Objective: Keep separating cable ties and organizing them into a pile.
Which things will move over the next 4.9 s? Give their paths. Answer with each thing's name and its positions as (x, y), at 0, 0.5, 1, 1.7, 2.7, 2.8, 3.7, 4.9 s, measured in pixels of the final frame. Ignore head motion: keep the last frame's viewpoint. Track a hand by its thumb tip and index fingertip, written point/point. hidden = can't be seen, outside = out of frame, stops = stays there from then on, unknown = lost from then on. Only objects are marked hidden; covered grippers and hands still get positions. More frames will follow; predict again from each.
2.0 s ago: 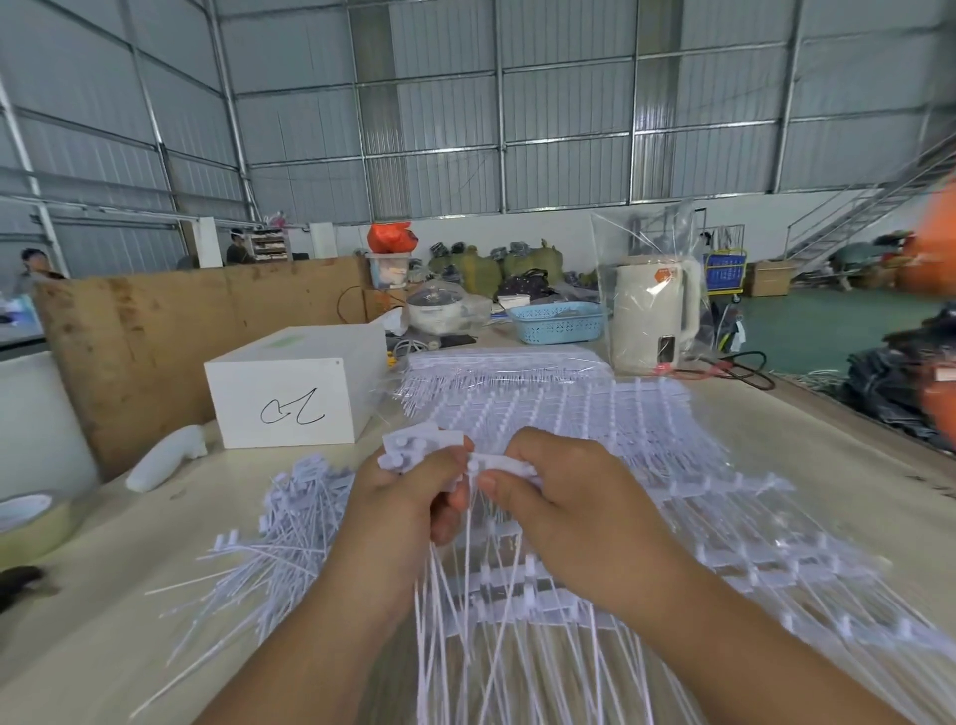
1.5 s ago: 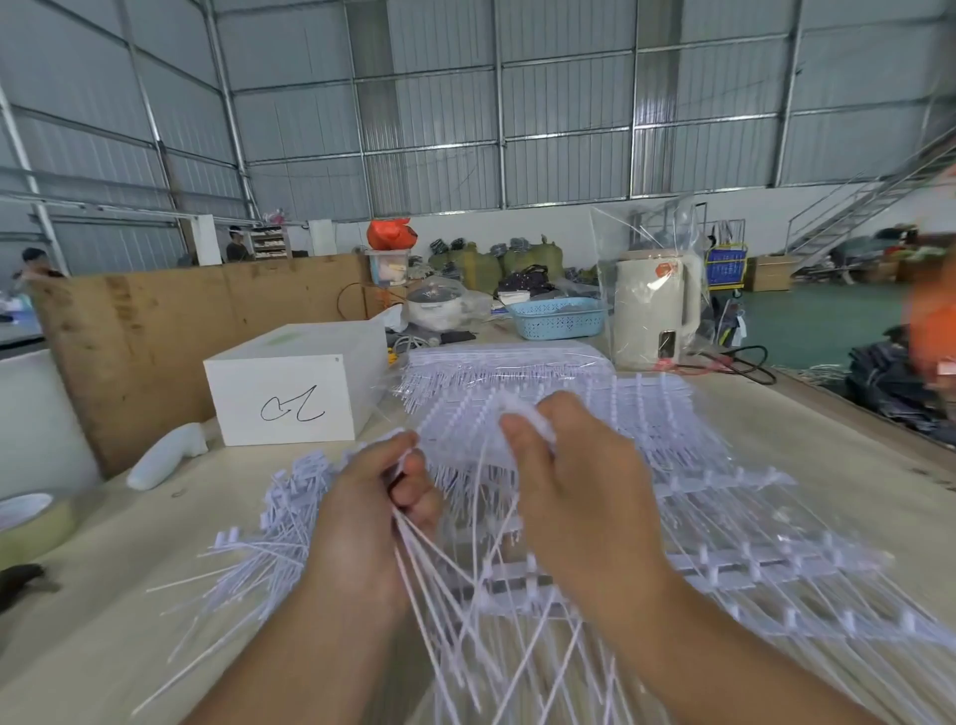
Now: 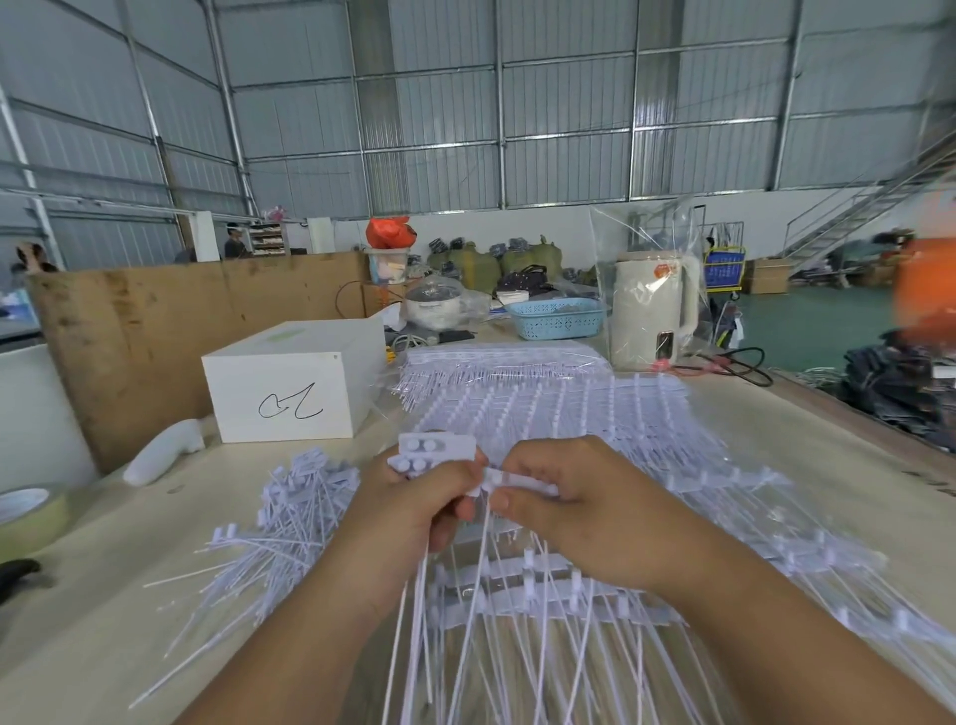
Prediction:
bunch of white cable ties: (427, 511) (431, 508) (396, 506) (453, 521) (426, 512) (426, 512) (422, 503) (439, 514)
strip of joined white cable ties: (520, 483) (499, 453) (528, 437) (519, 486) (522, 475) (520, 472) (505, 451) (513, 478)
left hand: (479, 469)/(484, 476) (468, 430)/(457, 442) (437, 424)/(428, 437) (518, 480)/(525, 486) (487, 477)/(474, 475) (486, 471)/(472, 472) (482, 465)/(467, 463) (498, 471)/(497, 493)
right hand: (489, 490)/(521, 514) (473, 451)/(479, 481) (501, 434)/(516, 455) (472, 496)/(460, 456) (489, 483)/(534, 506) (490, 480)/(529, 503) (471, 454)/(490, 466) (469, 489)/(480, 502)

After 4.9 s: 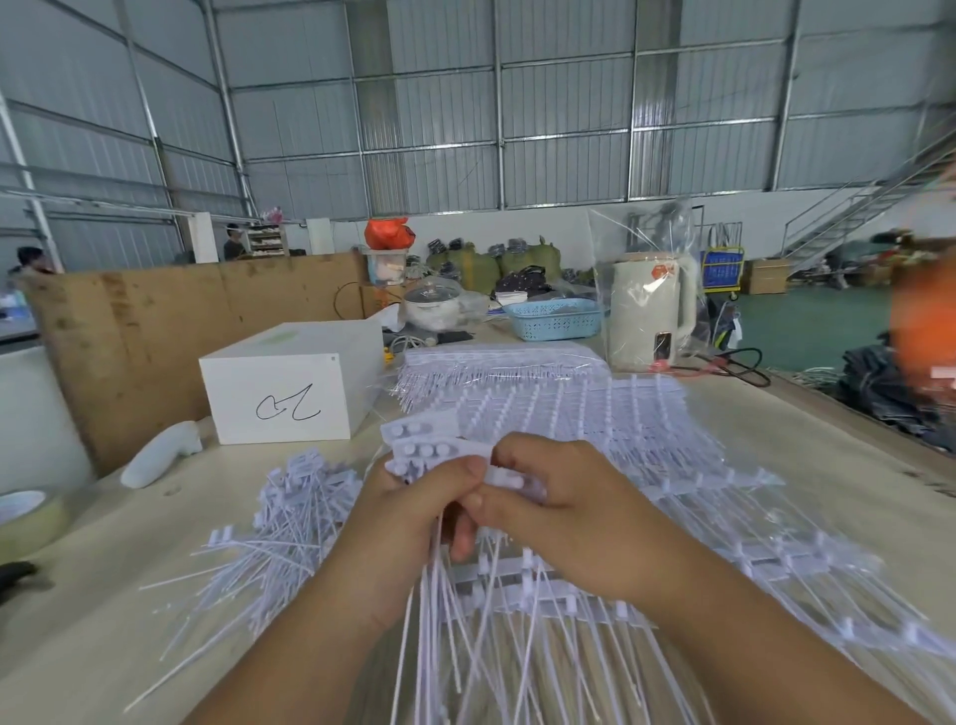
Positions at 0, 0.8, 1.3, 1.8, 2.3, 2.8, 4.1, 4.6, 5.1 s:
bunch of white cable ties: (433, 516) (389, 506) (440, 515) (451, 520) (428, 512) (424, 505) (452, 517) (375, 480) (436, 461)
strip of joined white cable ties: (508, 480) (543, 403) (516, 480) (518, 490) (504, 483) (484, 454) (515, 429) hidden hidden
left hand: (493, 473)/(491, 495) (414, 411)/(405, 445) (506, 468)/(504, 482) (512, 495)/(520, 481) (480, 468)/(458, 504) (457, 433)/(450, 467) (494, 444)/(511, 470) (383, 375)/(392, 428) (477, 475)/(485, 514)
right hand: (463, 490)/(474, 504) (511, 396)/(546, 454) (463, 489)/(489, 365) (467, 512)/(462, 444) (478, 491)/(497, 519) (467, 451)/(451, 493) (494, 420)/(487, 477) (352, 611)/(359, 586) (417, 544)/(405, 553)

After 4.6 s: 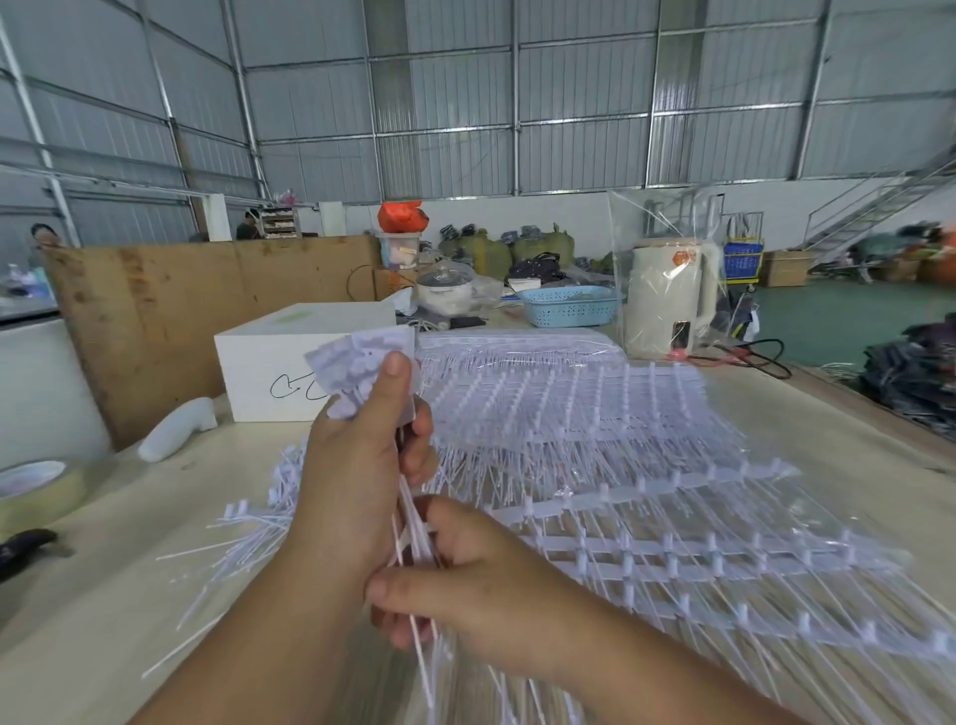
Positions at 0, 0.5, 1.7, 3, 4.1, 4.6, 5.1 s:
bunch of white cable ties: (394, 456) (454, 440) (357, 484) hidden hidden hidden hidden
long strip of joined white cable ties: (624, 493) (624, 493) (624, 493) (592, 460) (592, 455) (568, 463) (597, 409)
left hand: (405, 349)/(412, 404) (495, 456)/(503, 496) (373, 477)/(345, 437) (494, 465)/(491, 487) (490, 433)/(519, 440) (497, 449)/(520, 448) (498, 428)/(532, 443)
right hand: (370, 586)/(376, 562) (434, 522)/(422, 531) (511, 561)/(498, 552) (493, 468)/(487, 450) (477, 454)/(466, 384) (498, 466)/(544, 487) (535, 395)/(569, 433)

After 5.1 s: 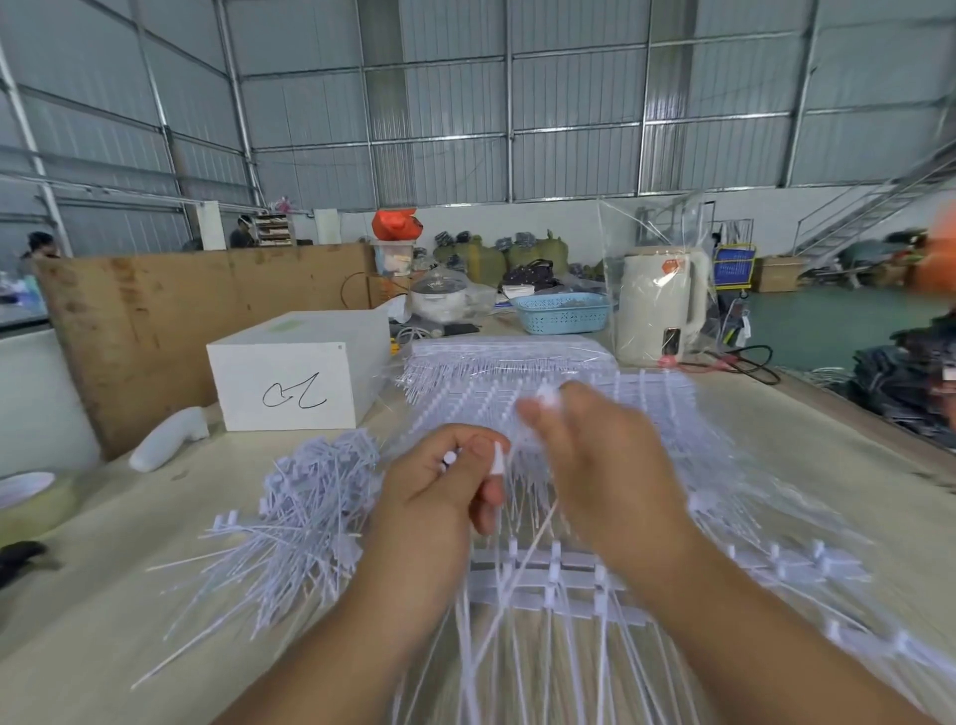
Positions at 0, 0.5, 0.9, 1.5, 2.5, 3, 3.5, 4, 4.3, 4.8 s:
long strip of joined white cable ties: (583, 419) (563, 479) (548, 481) (541, 473) (538, 464) (611, 371) (529, 479) (528, 478) (532, 468) (537, 464)
bunch of white cable ties: (466, 516) (473, 516) (454, 522) (460, 527) (438, 513) (431, 499) (447, 503) (441, 505) (448, 501) (436, 502)
left hand: (486, 438)/(519, 453) (484, 461)/(520, 459) (465, 459)/(506, 444) (520, 483)/(517, 484) (492, 456)/(483, 449) (464, 438)/(460, 425) (488, 448)/(494, 446) (470, 468)/(482, 452) (474, 483)/(483, 466) (476, 450)/(483, 441)
right hand: (521, 405)/(556, 442) (464, 479)/(469, 387) (454, 478)/(465, 395) (495, 480)/(488, 433) (503, 461)/(502, 468) (587, 365)/(593, 402) (473, 483)/(470, 406) (467, 481)/(523, 497) (475, 468)/(538, 493) (511, 465)/(515, 480)

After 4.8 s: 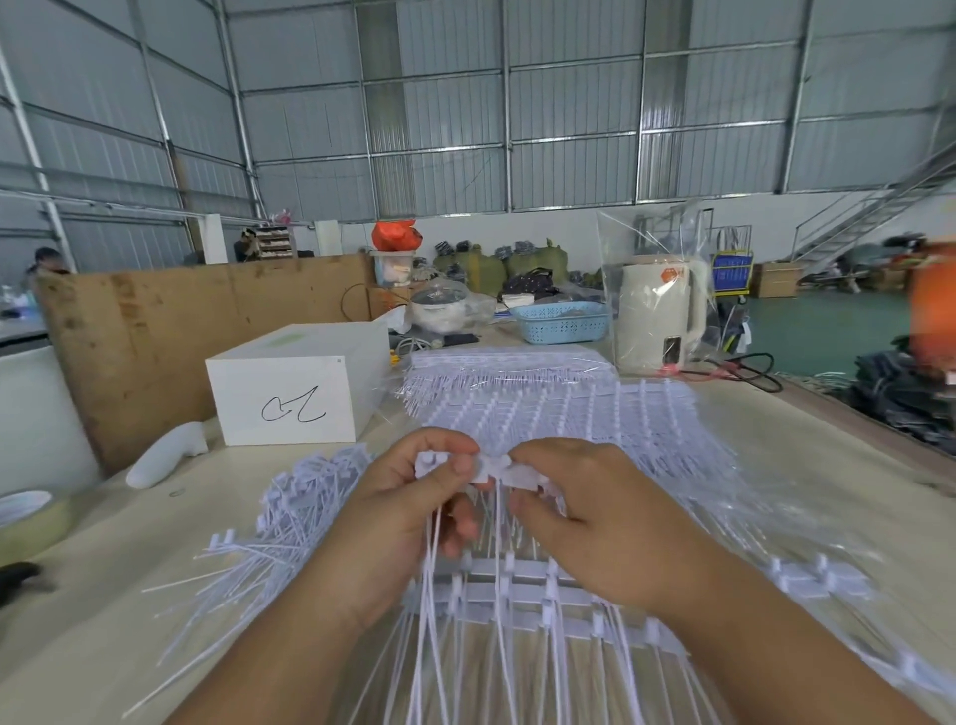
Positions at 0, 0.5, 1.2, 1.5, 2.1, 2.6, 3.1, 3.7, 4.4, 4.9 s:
long strip of joined white cable ties: (538, 481) (533, 476) (520, 455) (519, 473) (524, 507) (527, 477) (498, 471) (516, 477) (524, 494) (506, 481)
bunch of white cable ties: (435, 523) (432, 525) (430, 523) (409, 525) (441, 543) (411, 525) (411, 524) (384, 527) (432, 533) (419, 531)
left hand: (476, 468)/(482, 459) (474, 463)/(474, 463) (439, 441)/(438, 444) (448, 441)/(444, 443) (523, 508)/(505, 482) (457, 446)/(445, 445) (432, 444)/(422, 447) (426, 433)/(417, 439) (493, 477)/(472, 458) (458, 467)/(455, 463)
right hand: (511, 483)/(515, 497) (502, 483)/(506, 491) (495, 444)/(501, 465) (479, 486)/(478, 479) (471, 514)/(461, 433) (487, 482)/(521, 501) (471, 480)/(507, 492) (475, 480)/(518, 501) (470, 497)/(494, 507) (475, 479)/(492, 502)

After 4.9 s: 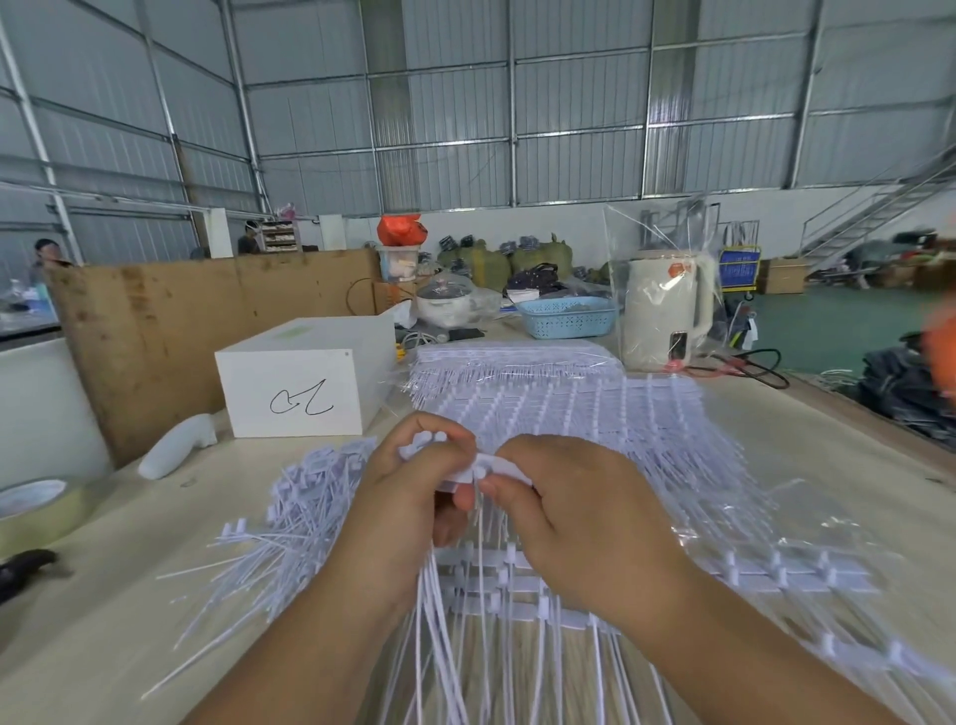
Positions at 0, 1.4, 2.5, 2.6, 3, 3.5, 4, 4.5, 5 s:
long strip of joined white cable ties: (515, 472) (530, 490) (510, 467) (510, 477) (537, 487) (530, 466) (491, 464) (530, 443) (536, 465)
bunch of white cable ties: (430, 520) (454, 524) (405, 507) (421, 510) (447, 526) (424, 516) (415, 513) (439, 513) (446, 518)
left hand: (468, 458)/(465, 454) (516, 478)/(506, 471) (444, 421)/(432, 427) (486, 422)/(464, 430) (530, 500)/(503, 466) (507, 471)/(470, 442) (458, 455)/(447, 436) (496, 452)/(480, 435) (511, 485)/(492, 437)
right hand: (485, 470)/(502, 493) (474, 494)/(487, 449) (474, 473)/(506, 491) (470, 483)/(478, 457) (490, 488)/(484, 459) (506, 469)/(527, 498) (489, 478)/(521, 506) (500, 451)/(498, 397) (496, 464)/(499, 424)

